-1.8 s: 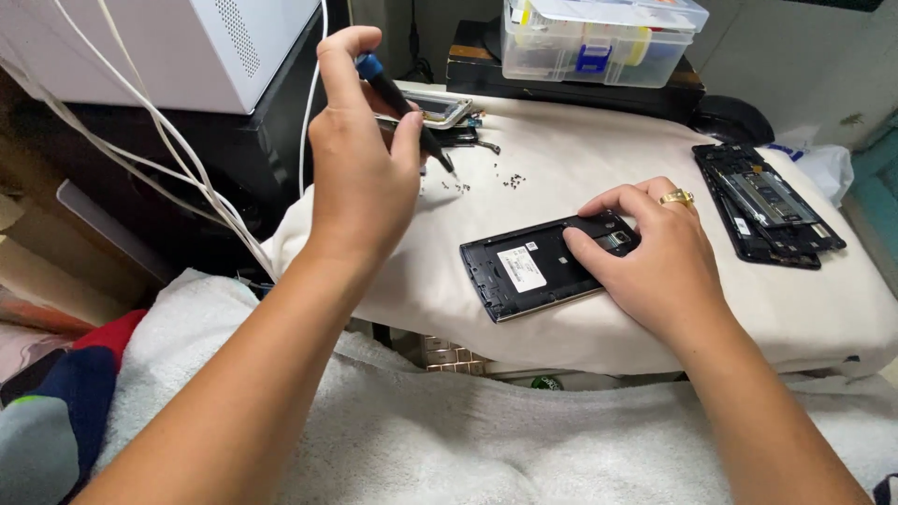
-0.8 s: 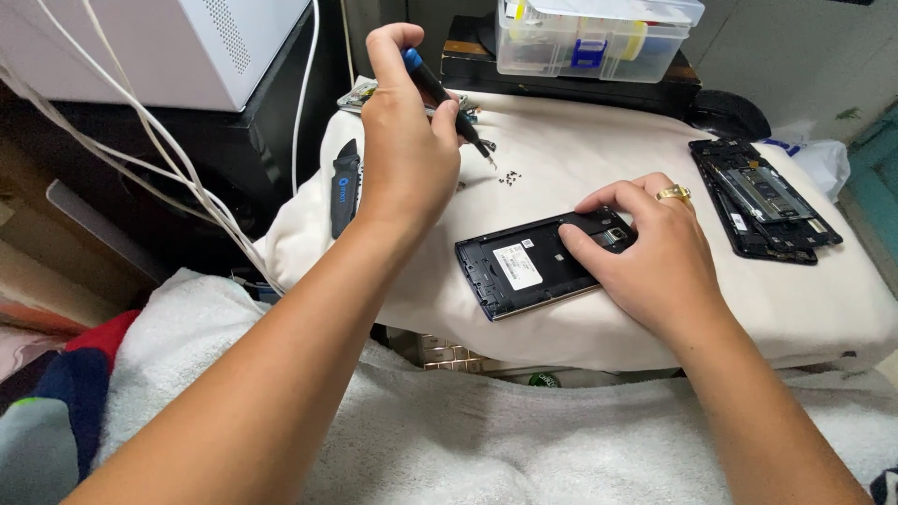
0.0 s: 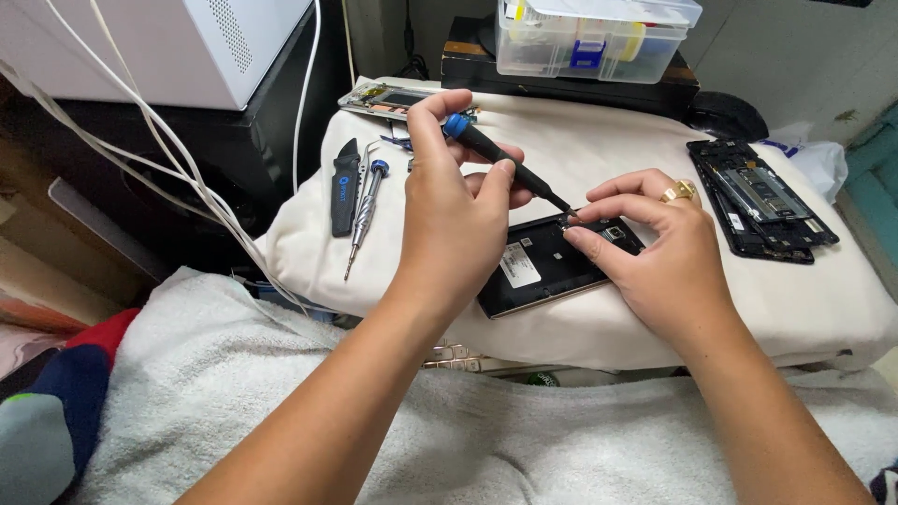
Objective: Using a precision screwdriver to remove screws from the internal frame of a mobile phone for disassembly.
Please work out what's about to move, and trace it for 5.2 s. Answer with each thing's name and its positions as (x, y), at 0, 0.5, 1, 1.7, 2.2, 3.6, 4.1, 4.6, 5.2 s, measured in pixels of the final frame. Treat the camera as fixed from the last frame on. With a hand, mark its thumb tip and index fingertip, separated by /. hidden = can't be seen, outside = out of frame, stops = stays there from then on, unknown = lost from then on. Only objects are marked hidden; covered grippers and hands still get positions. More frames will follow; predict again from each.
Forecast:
black precision screwdriver with blue cap: (508, 164) (510, 164) (515, 163) (544, 152) (458, 141) (601, 152) (618, 149) stops
left hand: (498, 163)/(472, 112) (504, 164)/(477, 111) (511, 166)/(485, 107) (543, 166)/(543, 83) (468, 147)/(420, 68) (591, 172)/(628, 84) (613, 178)/(657, 88) stops
right hand: (569, 232)/(575, 223) (574, 228)/(581, 231) (574, 230)/(581, 234) (568, 234)/(577, 220) (657, 216)/(648, 170) (589, 228)/(593, 202) stops

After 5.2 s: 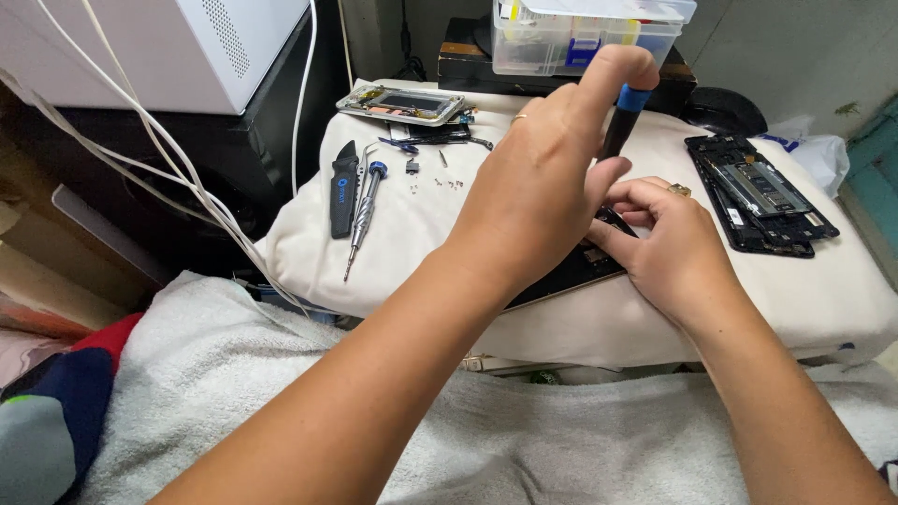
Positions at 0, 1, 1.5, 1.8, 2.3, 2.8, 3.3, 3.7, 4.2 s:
black precision screwdriver with blue cap: (610, 147) (518, 120) (435, 138) (408, 128) (387, 116) (407, 121) (406, 123) (438, 127) (469, 141)
left hand: (606, 176)/(644, 87) (530, 115)/(489, 43) (436, 126)/(383, 73) (406, 117)/(353, 66) (392, 118)/(354, 45) (411, 123)/(375, 52) (411, 125)/(376, 54) (440, 122)/(392, 65) (476, 140)/(434, 75)
right hand: (582, 227)/(592, 205) (644, 163)/(627, 140) unknown

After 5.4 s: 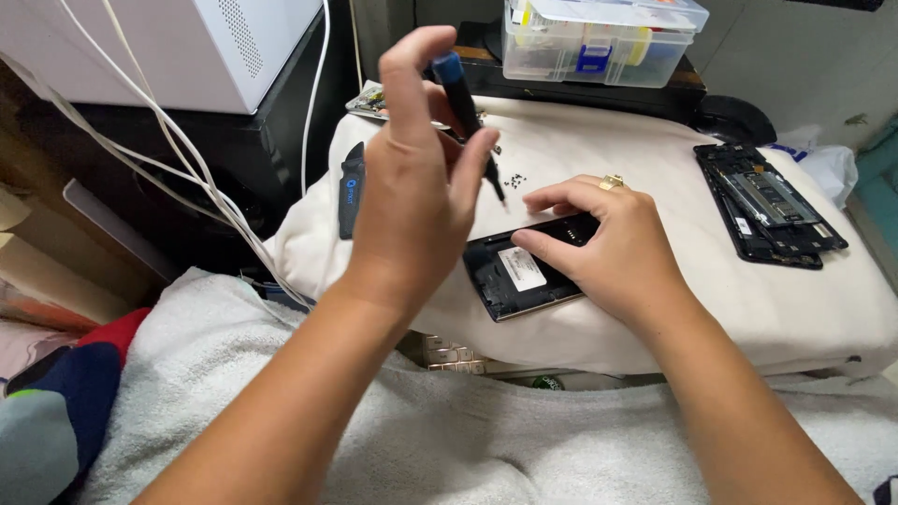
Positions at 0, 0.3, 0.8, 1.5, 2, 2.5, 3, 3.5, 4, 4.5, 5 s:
black precision screwdriver with blue cap: (471, 129) (444, 153) (442, 163) (463, 167) (460, 167) (464, 164) (464, 165) (410, 127) (422, 122) (458, 153) (471, 152)
left hand: (487, 138)/(447, 49) (455, 158)/(426, 82) (451, 169)/(430, 92) (467, 176)/(461, 103) (466, 177)/(457, 103) (470, 171)/(463, 103) (467, 178)/(464, 104) (416, 127)/(387, 59) (427, 121)/(402, 50) (460, 143)/(418, 92) (480, 147)/(438, 91)
right hand: (516, 240)/(524, 212) (520, 232)/(515, 230) (521, 231)/(517, 229) (521, 230)/(517, 228) (520, 230)/(516, 229) (520, 232)/(516, 229) (520, 231)/(516, 229) (523, 231)/(519, 229) (523, 231)/(519, 229) (521, 231)/(521, 218) (525, 231)/(530, 231)

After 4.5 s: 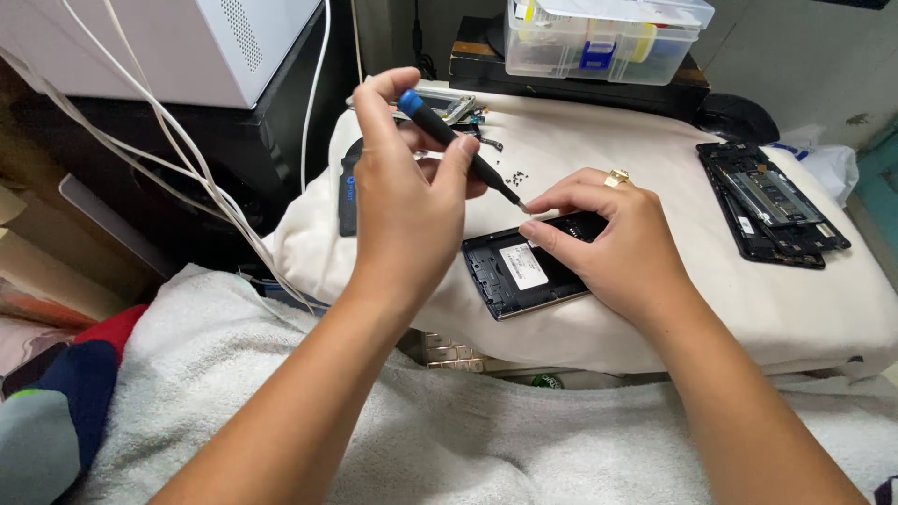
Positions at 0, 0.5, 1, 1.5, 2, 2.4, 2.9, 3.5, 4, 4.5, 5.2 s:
black precision screwdriver with blue cap: (462, 149) (475, 148) (484, 149) (476, 169) (487, 177) (502, 186) (502, 183) (505, 181) (504, 181) (427, 123) (408, 116)
left hand: (464, 139)/(422, 86) (484, 142)/(443, 85) (491, 144)/(456, 80) (486, 175)/(465, 91) (497, 189)/(490, 101) (500, 189)/(517, 116) (506, 188)/(513, 113) (506, 186)/(516, 112) (504, 190)/(518, 113) (434, 135)/(401, 37) (409, 123)/(389, 42)
right hand: (524, 229)/(524, 215) (528, 228)/(533, 229) (528, 229)/(536, 228) (516, 238)/(514, 228) (519, 237)/(513, 229) (502, 320)/(499, 261) (501, 335)/(502, 266) (501, 332)/(501, 266) (502, 331)/(501, 267) (498, 314)/(502, 254) (497, 292)/(505, 228)

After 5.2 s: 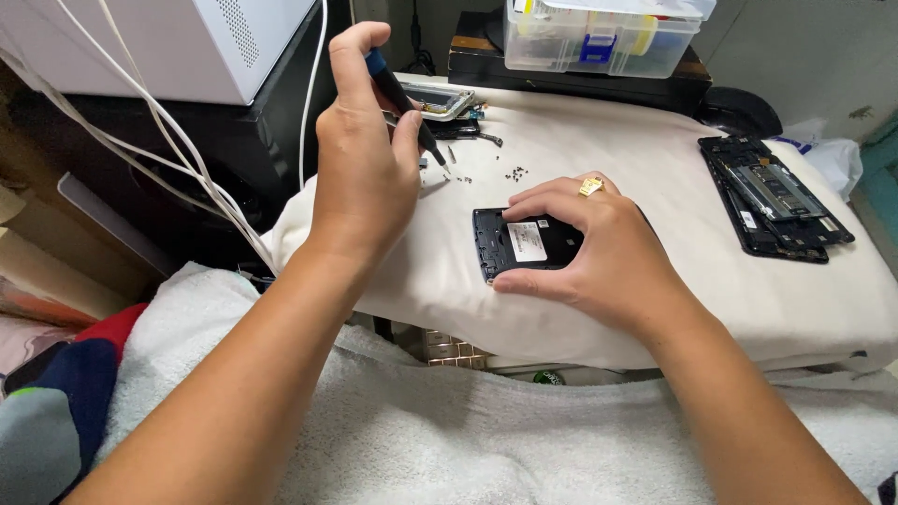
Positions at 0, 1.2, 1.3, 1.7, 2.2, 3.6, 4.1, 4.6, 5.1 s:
black precision screwdriver with blue cap: (406, 111) (408, 106) (408, 112) (456, 157) (464, 156) (490, 152) (458, 124) (462, 153) (487, 154)
left hand: (406, 118)/(384, 36) (410, 112)/(383, 31) (411, 113)/(374, 38) (462, 154)/(419, 91) (470, 153)/(430, 88) (492, 162)/(479, 69) (469, 142)/(442, 32) (465, 161)/(452, 73) (487, 167)/(499, 83)
right hand: (497, 287)/(503, 223) (504, 261)/(511, 210) (508, 249)/(513, 209) (519, 235)/(522, 225) (525, 232)/(537, 238) (526, 230)/(535, 233) (505, 263)/(511, 216) (496, 289)/(497, 229) (496, 289)/(497, 228)

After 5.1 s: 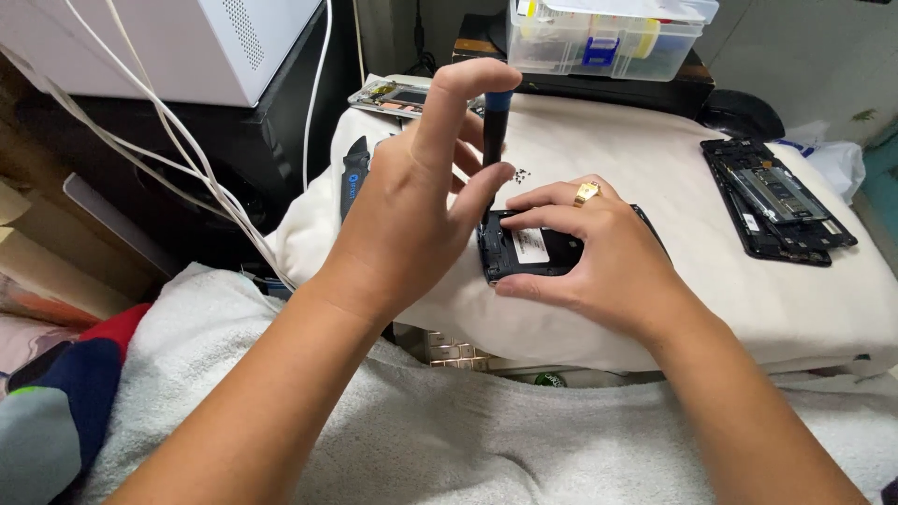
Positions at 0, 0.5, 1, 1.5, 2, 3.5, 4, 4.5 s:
black precision screwdriver with blue cap: (491, 157) (494, 147) (493, 147) (495, 150) (498, 153) (410, 113) (422, 109) (467, 144)
left hand: (491, 169)/(504, 87) (495, 157)/(505, 82) (491, 159)/(502, 79) (494, 154)/(505, 83) (490, 167)/(511, 87) (415, 117)/(376, 34) (423, 112)/(393, 33) (475, 143)/(431, 71)
right hand: (499, 291)/(500, 230) (500, 292)/(500, 230) (501, 289)/(500, 231) (500, 289)/(499, 231) (500, 289)/(501, 230) (500, 288)/(501, 235) (504, 271)/(507, 228) (524, 232)/(525, 219)

